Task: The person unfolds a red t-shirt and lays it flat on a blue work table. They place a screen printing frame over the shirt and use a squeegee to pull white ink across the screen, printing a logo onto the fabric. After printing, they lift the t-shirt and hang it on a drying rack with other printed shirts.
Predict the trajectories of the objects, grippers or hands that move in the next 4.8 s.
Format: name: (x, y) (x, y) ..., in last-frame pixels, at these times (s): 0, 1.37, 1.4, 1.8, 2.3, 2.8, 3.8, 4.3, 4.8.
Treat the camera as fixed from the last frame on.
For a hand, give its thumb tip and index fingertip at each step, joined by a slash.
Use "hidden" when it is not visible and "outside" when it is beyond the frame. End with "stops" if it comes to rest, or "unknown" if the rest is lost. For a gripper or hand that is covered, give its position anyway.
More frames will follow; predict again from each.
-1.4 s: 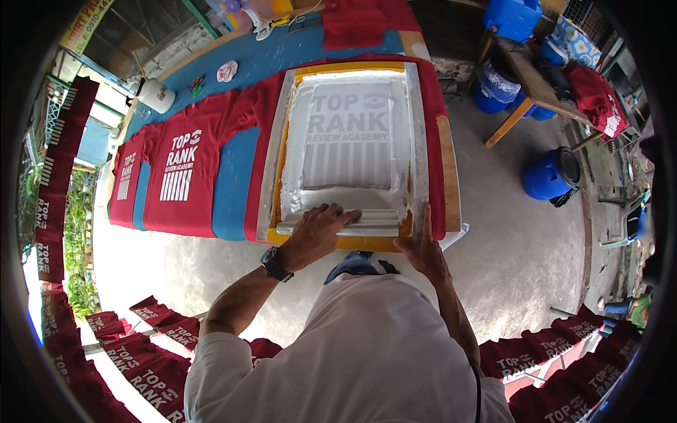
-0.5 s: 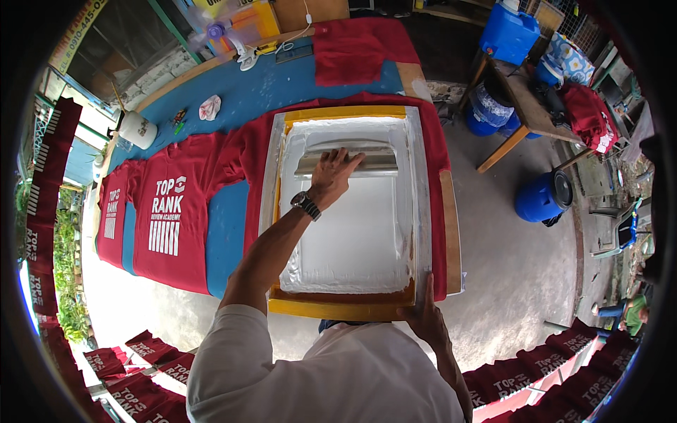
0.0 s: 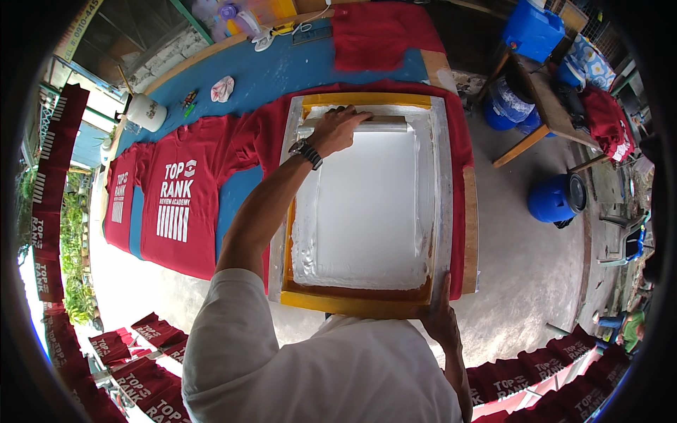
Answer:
metal squeegee: (354, 125) (374, 128) (374, 129) (368, 221) (357, 281) (362, 279) (382, 278) stops
yellow and silver screen printing frame: (362, 199) (364, 203) (364, 203) (366, 206) (371, 209) (378, 218) stops
red t-shirt with white logo: (177, 197) (177, 197) (177, 197) (177, 197) (177, 197) (177, 197) (177, 197) (177, 197) (182, 210)
left hand: (346, 130)/(369, 115) (368, 138)/(390, 123) (367, 139)/(389, 124) (362, 243)/(390, 227) (355, 313)/(380, 295) (365, 323)/(387, 302) (340, 377)/(331, 362) (225, 306)/(240, 298) (220, 291)/(221, 291)
right hand: (414, 311)/(451, 276) (413, 312)/(448, 277) (413, 312)/(448, 277) (416, 315)/(451, 280) (415, 316)/(451, 280) (468, 359)/(478, 346) outside (226, 408)/(229, 401) (159, 319)/(163, 315)

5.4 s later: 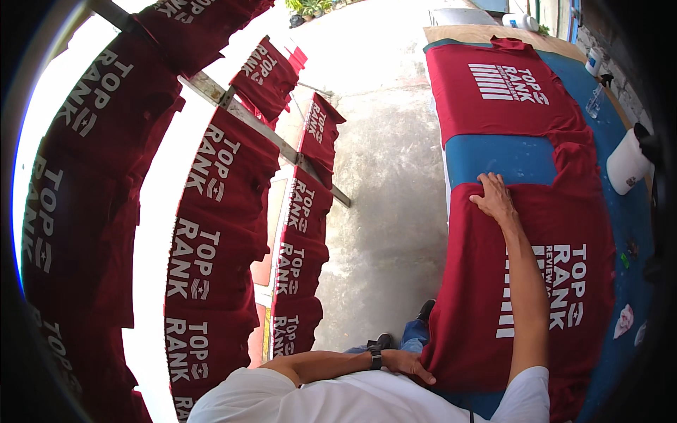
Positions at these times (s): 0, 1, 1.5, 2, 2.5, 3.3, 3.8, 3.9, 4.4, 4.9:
red t-shirt with white logo: (542, 288) (530, 206) (198, 261) (157, 389) outside hidden hidden hidden hidden hidden
left hand: (433, 381)/(440, 371) (265, 356)/(293, 338) (150, 383)/(155, 379) outside unknown
right hand: (472, 198)/(479, 178) (409, 18)/(410, 17) (194, 310)/(194, 299) (179, 346)/(175, 337) (117, 392)/(108, 382) outside unknown

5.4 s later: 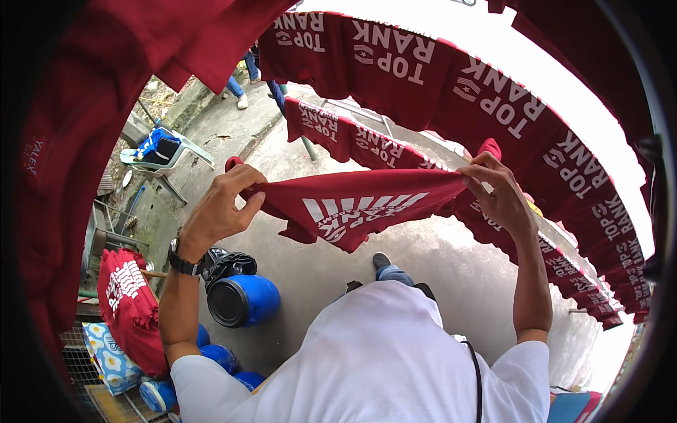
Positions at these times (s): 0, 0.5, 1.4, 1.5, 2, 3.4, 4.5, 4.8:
red t-shirt with white logo: (358, 209) (383, 221) (480, 177) (497, 159) (544, 17) outside stops
left hand: (262, 194)/(264, 185) (276, 160)/(278, 156) (413, 42)/(415, 40) (436, 7)/(440, 4) unknown
right hand: (464, 180)/(460, 172) (491, 218)/(495, 213) (603, 181)/(618, 180) (622, 167)/(636, 166) unknown

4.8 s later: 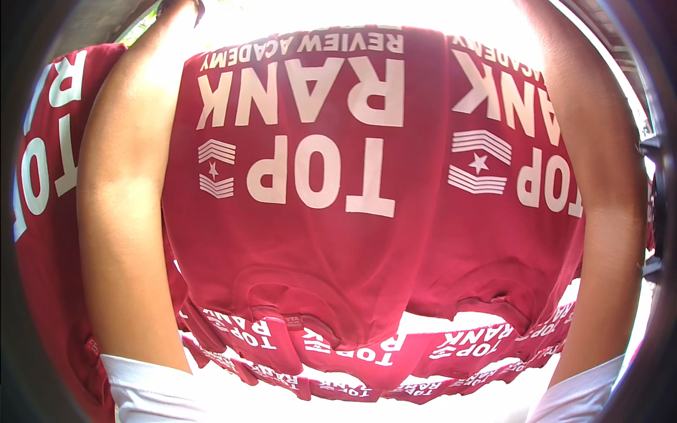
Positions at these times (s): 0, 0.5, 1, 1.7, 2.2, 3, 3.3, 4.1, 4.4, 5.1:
red t-shirt with white logo: (305, 106) (287, 106) (288, 132) (288, 132) hidden hidden hidden hidden hidden hidden
left hand: outside outside outside outside outside outside outside (535, 370)/(531, 370) (545, 362)/(539, 364) (613, 331)/(610, 333)

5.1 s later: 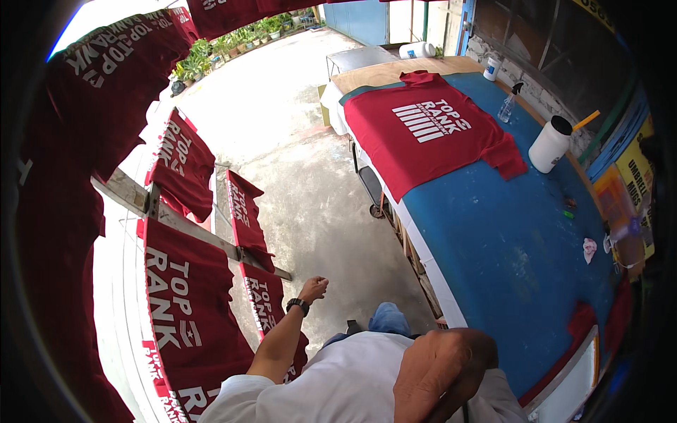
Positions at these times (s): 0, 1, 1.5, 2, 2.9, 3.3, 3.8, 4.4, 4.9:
red t-shirt with white logo: (432, 122) (435, 130) (424, 135) (421, 99) (519, 97) (600, 189) (607, 218) (625, 244) (587, 269)
left hand: (329, 281)/(328, 283) (378, 170)/(385, 175) (382, 154)/(386, 161) (361, 105)/(365, 98) unknown
right hand: outside (361, 93)/(362, 87) (359, 82)/(362, 83) (388, 21)/(390, 26) unknown

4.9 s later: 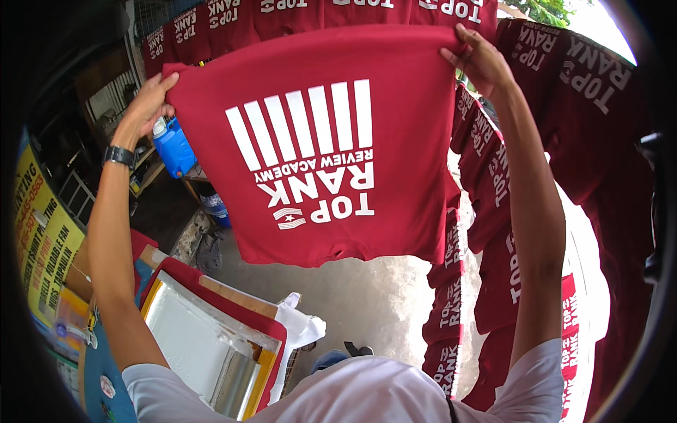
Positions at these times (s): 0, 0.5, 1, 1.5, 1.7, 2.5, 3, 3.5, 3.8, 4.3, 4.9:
red t-shirt with white logo: (314, 162) (323, 205) (342, 189) (363, 174) (365, 164) (372, 162) (368, 174) (368, 161) (367, 152) (370, 155) (378, 157)
left hand: (176, 74)/(183, 76) (222, 161)/(224, 159) (262, 183)/(266, 185) (283, 172)/(283, 171) (288, 157)/(290, 159) (311, 144)/(313, 143) (321, 152)/(326, 155) (307, 151)/(309, 149) (300, 145)/(303, 141) (306, 143)/(311, 139) (330, 130)/(336, 128)
right hand: (462, 26)/(450, 26) (430, 145)/(424, 148) (456, 178)/(450, 177) (457, 182)/(451, 183) (448, 176)/(443, 178) (453, 173)/(449, 175) (454, 164)/(451, 168) (452, 164)/(448, 168) (445, 157)/(440, 160) (452, 168)/(448, 170) (462, 186)/(457, 187)

